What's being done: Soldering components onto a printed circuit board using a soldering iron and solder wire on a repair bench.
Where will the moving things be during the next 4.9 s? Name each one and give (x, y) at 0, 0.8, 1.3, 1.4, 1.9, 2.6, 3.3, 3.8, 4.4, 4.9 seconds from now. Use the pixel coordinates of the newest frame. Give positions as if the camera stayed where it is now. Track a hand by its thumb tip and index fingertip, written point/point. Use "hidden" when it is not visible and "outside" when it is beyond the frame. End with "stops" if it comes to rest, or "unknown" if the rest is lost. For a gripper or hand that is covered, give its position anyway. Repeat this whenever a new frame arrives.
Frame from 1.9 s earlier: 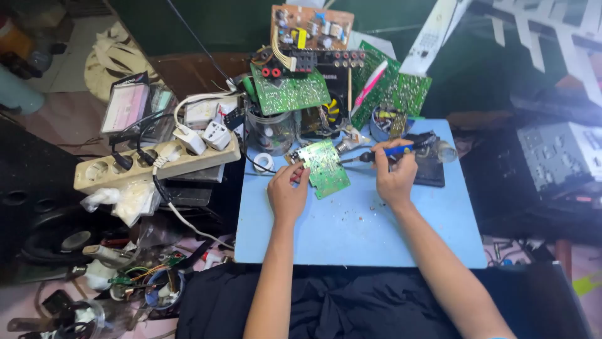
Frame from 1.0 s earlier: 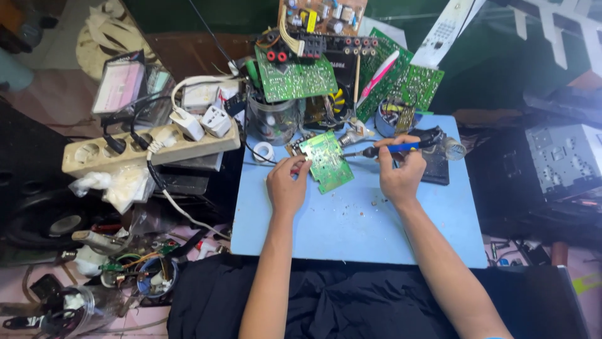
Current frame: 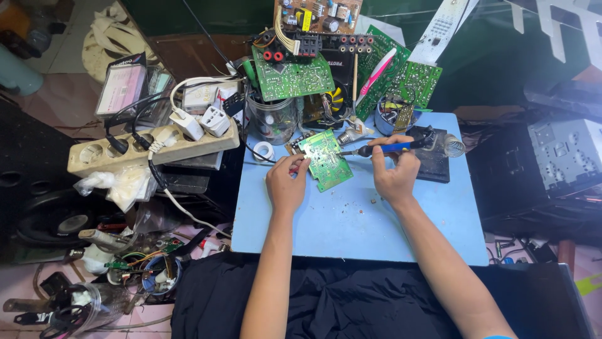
blue-handled soldering iron: (387, 148) (388, 149) (388, 148) (384, 149) (384, 148) (388, 147) (389, 146) (387, 147) (385, 148) (376, 139)
right hand: (376, 145)/(387, 144) (381, 146)/(390, 144) (379, 142)/(389, 144) (374, 144)/(384, 145) (373, 145)/(384, 145) (380, 143)/(388, 143) (379, 142)/(387, 143) (379, 144)/(387, 144) (377, 146)/(384, 146) (369, 138)/(375, 136)

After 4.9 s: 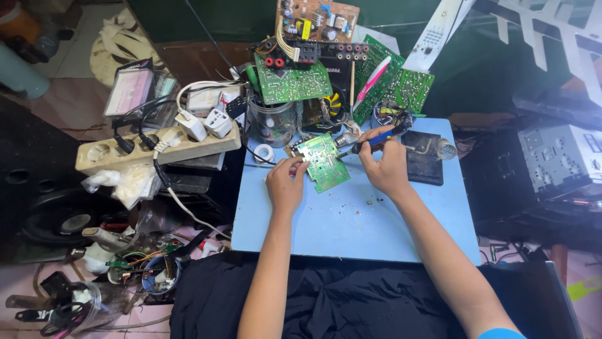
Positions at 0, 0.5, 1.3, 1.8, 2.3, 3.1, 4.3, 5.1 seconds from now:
blue-handled soldering iron: (373, 141) (363, 131) (383, 138) (381, 140) (380, 142) stops

